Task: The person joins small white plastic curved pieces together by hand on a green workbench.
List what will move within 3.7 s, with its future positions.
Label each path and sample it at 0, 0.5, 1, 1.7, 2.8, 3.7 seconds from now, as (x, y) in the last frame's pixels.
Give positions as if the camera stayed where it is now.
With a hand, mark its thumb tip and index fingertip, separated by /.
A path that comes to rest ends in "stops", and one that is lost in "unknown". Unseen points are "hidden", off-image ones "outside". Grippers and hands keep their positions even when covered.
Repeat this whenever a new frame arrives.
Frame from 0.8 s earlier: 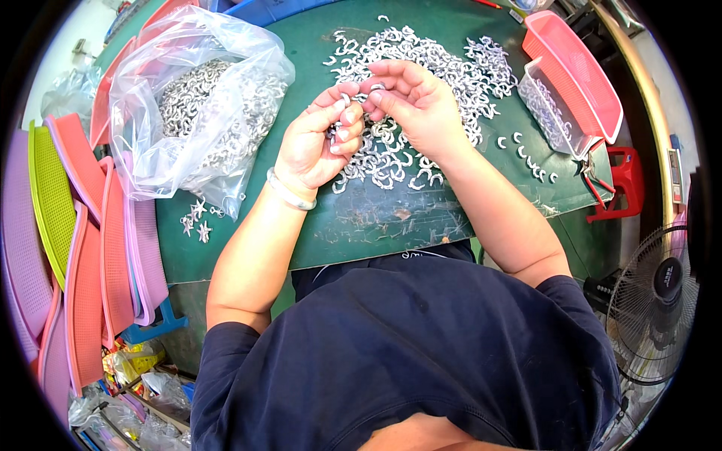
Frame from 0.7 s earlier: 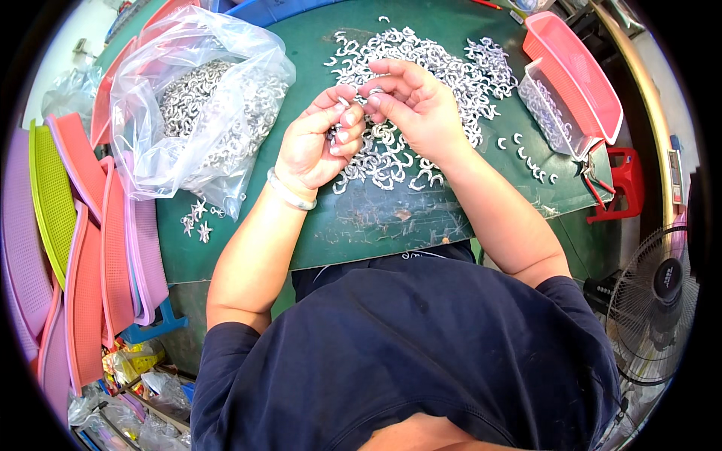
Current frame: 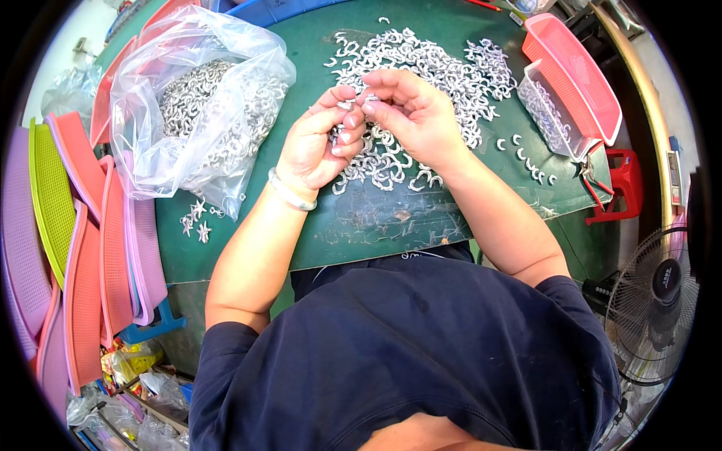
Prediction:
handful of white curved plastic pieces: (336, 133) (348, 138) (348, 139) (351, 139) hidden (344, 130)
small white curved plastic piece: (345, 105) (354, 111) (356, 110) (366, 105) (367, 101) hidden
left hand: (344, 110)/(356, 90) (357, 112)/(365, 108) (357, 111)/(369, 109) (358, 106)/(369, 114) (360, 110)/(359, 101) (339, 92)/(359, 101)
right hand: (370, 106)/(366, 81) (369, 112)/(361, 92) (371, 111)/(365, 90) (376, 99)/(370, 78) (377, 100)/(371, 83) (379, 93)/(372, 66)

